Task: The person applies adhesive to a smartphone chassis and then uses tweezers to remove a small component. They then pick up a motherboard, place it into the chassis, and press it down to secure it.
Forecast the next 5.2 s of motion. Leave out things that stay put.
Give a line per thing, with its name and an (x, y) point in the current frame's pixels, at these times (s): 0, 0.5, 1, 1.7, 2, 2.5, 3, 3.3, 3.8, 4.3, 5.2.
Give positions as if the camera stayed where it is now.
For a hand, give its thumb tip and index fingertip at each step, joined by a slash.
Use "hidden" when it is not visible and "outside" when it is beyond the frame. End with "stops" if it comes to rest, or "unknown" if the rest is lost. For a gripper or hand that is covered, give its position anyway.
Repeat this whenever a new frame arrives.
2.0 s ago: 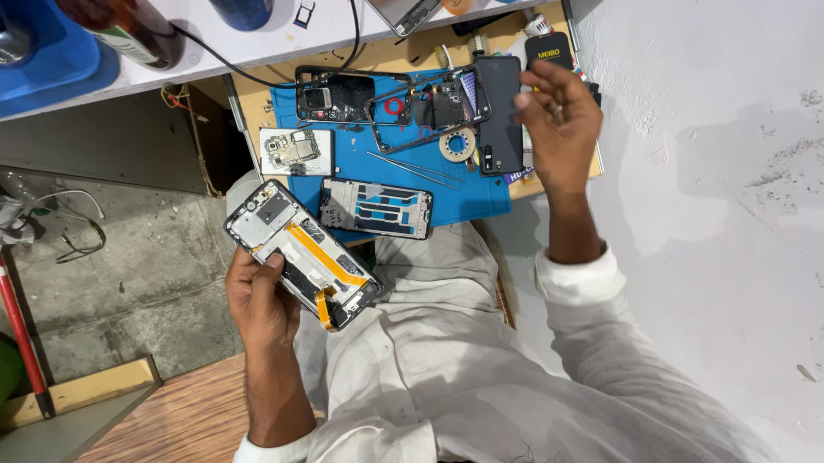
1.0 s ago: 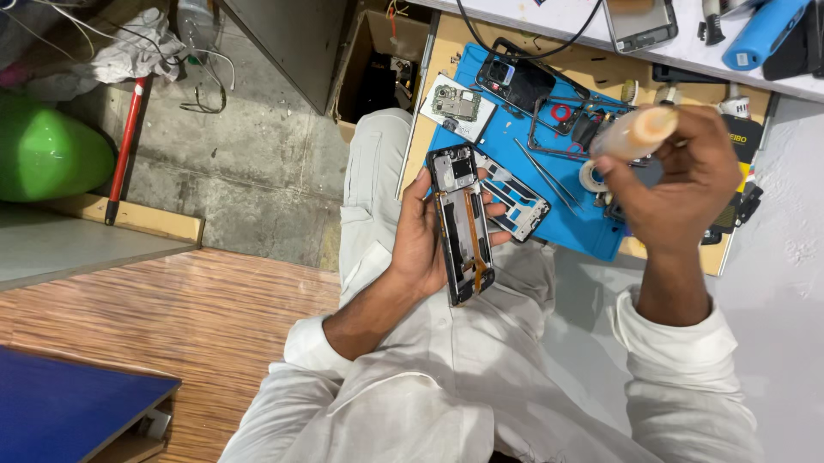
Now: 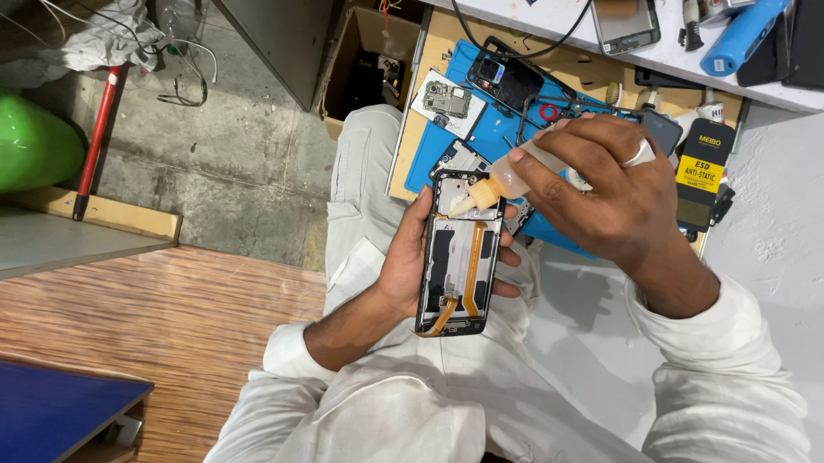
phone chassis with orange flex cables: (460, 253) (460, 253) (460, 253) (462, 254) (462, 254) (461, 252) (463, 254) (451, 253) (448, 247) (444, 234) (434, 233)
adhesive bottle with orange cap: (525, 170) (523, 167) (523, 167) (526, 168) (526, 168) (525, 168) (541, 171) (699, 116) (688, 57) hidden hidden
left hand: (422, 186)/(507, 204) (423, 188)/(503, 200) (424, 188)/(503, 205) (426, 189)/(506, 209) (430, 190)/(506, 208) (429, 189)/(510, 210) (430, 189)/(511, 208) (417, 186)/(500, 210) (410, 177)/(492, 202) (403, 170)/(487, 190) (397, 173)/(474, 192)
right hand: (526, 167)/(514, 157) (526, 161)/(511, 161) (527, 157)/(505, 164) (526, 168)/(507, 169) (528, 174)/(506, 171) (524, 175)/(508, 170) (540, 177)/(545, 149) (659, 134)/(702, 112) (679, 53)/(714, 59) (711, 84)/(742, 81) (705, 234)/(711, 233)

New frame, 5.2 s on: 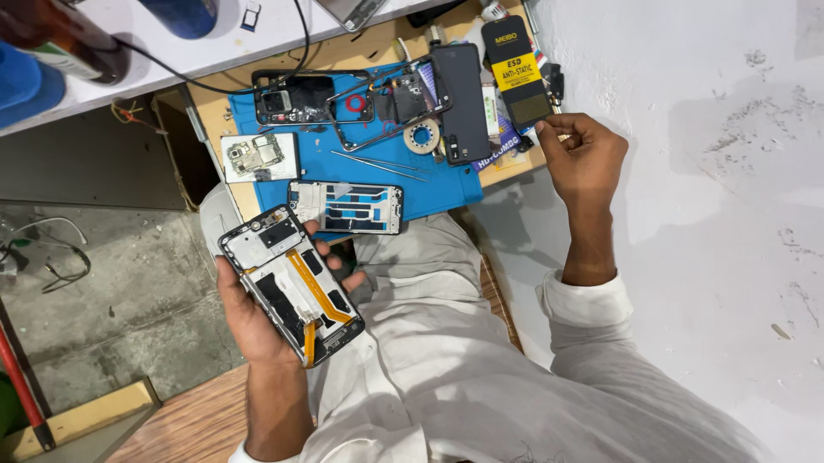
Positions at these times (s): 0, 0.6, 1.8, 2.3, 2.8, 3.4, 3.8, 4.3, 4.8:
phone chassis with orange flex cables: (291, 286) (295, 275) (290, 282) (327, 281) (311, 269) (263, 186) (446, 197) (412, 206) (390, 250)
curved metal tweezers: hidden hidden (466, 159) (474, 170) (483, 180) (505, 204) (591, 194) (616, 207) (556, 209)
dark gray phone back cover: (460, 103) (475, 103) (479, 96) stops
left hand: (212, 262)/(310, 224) (218, 246)/(312, 216) (211, 257)/(308, 220) (256, 244)/(346, 223) (242, 234)/(323, 209) (222, 126)/(298, 151) (486, 205)/(449, 164) (378, 132)/(451, 156) (355, 174)/(437, 176)
right hand: (541, 125)/(547, 120) (472, 173)/(492, 143) (463, 193)/(470, 192) (462, 177)/(486, 153) (492, 185)/(495, 162) (518, 206)/(491, 175) (596, 209)/(593, 164) (607, 213)/(605, 189) (486, 227)/(498, 192)

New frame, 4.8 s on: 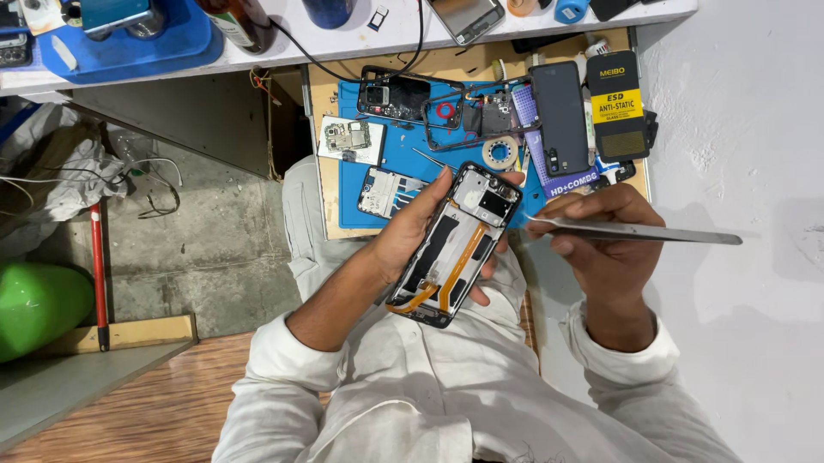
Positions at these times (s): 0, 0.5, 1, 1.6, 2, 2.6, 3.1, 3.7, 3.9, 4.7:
phone chassis with orange flex cables: (455, 244) (432, 272) (423, 277) (415, 287) (420, 305) (418, 309) (416, 308) (415, 307) (415, 306) (420, 292)
curved metal tweezers: (633, 231) (580, 251) (567, 257) (565, 263) (566, 270) (560, 269) (559, 269) (545, 262) (543, 260) (558, 249)
left hand: (437, 167)/(513, 183) (432, 192)/(491, 257) (430, 197)/(488, 267) (433, 204)/(484, 277) (441, 214)/(490, 303) (442, 216)/(489, 312) (436, 214)/(483, 307) (435, 210)/(490, 280) (433, 210)/(480, 300) (426, 202)/(486, 269)
right hand: (556, 238)/(574, 207) (489, 268)/(511, 240) (472, 271)/(492, 247) (472, 278)/(493, 255) (475, 283)/(495, 263) (480, 282)/(492, 263) (472, 275)/(488, 261) (467, 270)/(477, 251) (467, 268)/(475, 246) (535, 259)/(511, 235)

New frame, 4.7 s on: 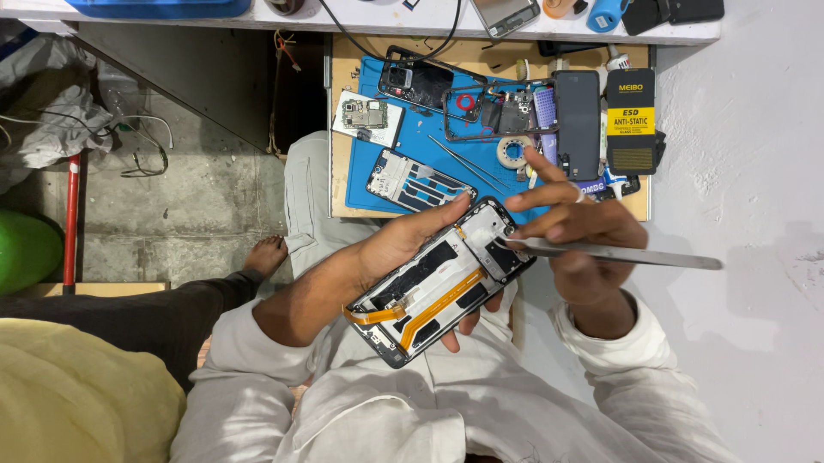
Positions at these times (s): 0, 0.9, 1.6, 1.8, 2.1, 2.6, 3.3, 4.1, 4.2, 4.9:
phone chassis with orange flex cables: (440, 283) (431, 273) (433, 284) (432, 285) (428, 286) (429, 285) (442, 257) (411, 167) (411, 173) (421, 178)
curved metal tweezers: (608, 253) (516, 277) (516, 269) (518, 276) (503, 264) (489, 252) (571, 232) (536, 261) (537, 268) (556, 293)
left hand: (457, 192)/(510, 268) (434, 181)/(495, 259) (439, 187)/(494, 272) (438, 186)/(492, 275) (443, 185)/(496, 275) (441, 180)/(495, 250) (416, 170)/(500, 204) (316, 166)/(387, 113) (319, 175)/(381, 119) (326, 196)/(372, 137)
right hand: (581, 261)/(555, 234) (471, 245)/(466, 231) (472, 237)/(472, 217) (470, 249)/(467, 227) (462, 237)/(470, 228) (458, 224)/(469, 215) (528, 221)/(518, 180) (490, 265)/(489, 244) (486, 267)/(485, 248) (513, 280)/(509, 250)

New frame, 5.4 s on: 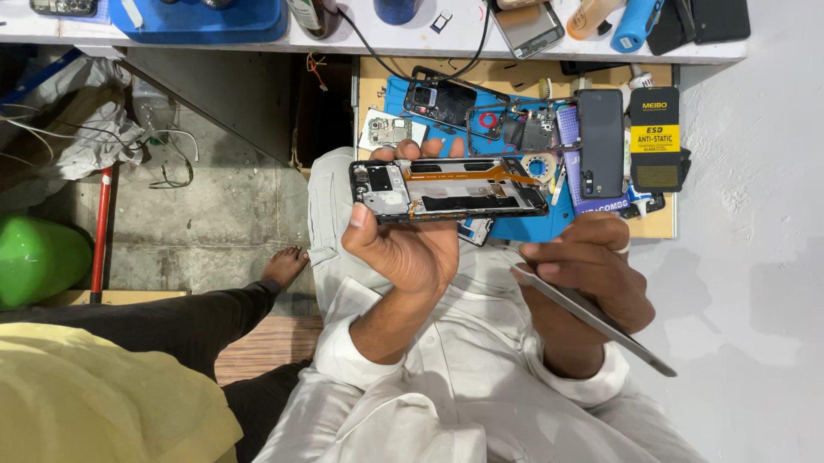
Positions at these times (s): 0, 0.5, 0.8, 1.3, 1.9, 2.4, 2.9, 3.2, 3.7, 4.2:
phone chassis with orange flex cables: (449, 188) (460, 194) (461, 197) (459, 200) (455, 200) (447, 191) (443, 188) (440, 187) (435, 185) (433, 184)
curved metal tweezers: (594, 319) (564, 295) (556, 297) (546, 299) (556, 292) (604, 303) (588, 292) (587, 284) (586, 276) (590, 269)
left hand: (359, 204)/(391, 154) (365, 211)/(401, 166) (364, 212)/(402, 171) (364, 216)/(399, 166) (363, 216)/(400, 172) (351, 207)/(386, 160) (349, 202)/(381, 162) (351, 202)/(379, 161) (344, 206)/(374, 161) (342, 202)/(373, 160)
right hand: (506, 260)/(543, 264) (495, 239)/(533, 251) (489, 244)/(531, 256) (484, 250)/(522, 261) (487, 246)/(525, 254) (542, 254)/(577, 251) (529, 260)/(542, 243) (551, 285)/(537, 250) (524, 266)/(530, 250) (543, 260)/(528, 240)

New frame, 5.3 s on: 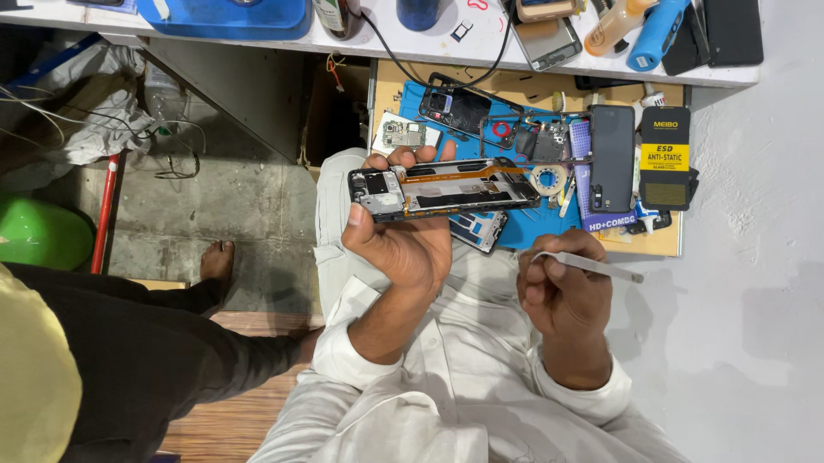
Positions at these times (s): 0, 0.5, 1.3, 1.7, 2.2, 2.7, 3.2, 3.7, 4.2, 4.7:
phone chassis with orange flex cables: (444, 189) (443, 190) (446, 191) (439, 196) (441, 195) (444, 198) (442, 199) (442, 201) stops
curved metal tweezers: (586, 265) (586, 267) (615, 287) (629, 250) (602, 213) (597, 212) (597, 203) (597, 213) (588, 212) (605, 250)
left hand: (357, 205)/(386, 164) (355, 208)/(385, 164) (352, 215)/(383, 164) (359, 220)/(382, 166) (368, 221)/(383, 168) (377, 220)/(386, 168) (372, 222)/(387, 169) (369, 222)/(389, 168) (359, 230)/(393, 172) (360, 242)/(391, 180)
right hand: (557, 264)/(554, 249) (570, 271)/(561, 248) (522, 259)/(547, 248) (509, 233)/(520, 220) (497, 225)/(499, 213) (497, 220)/(501, 209) (497, 221)/(497, 212) (496, 226)/(497, 217) (491, 235)/(493, 226) (492, 233)/(502, 230)

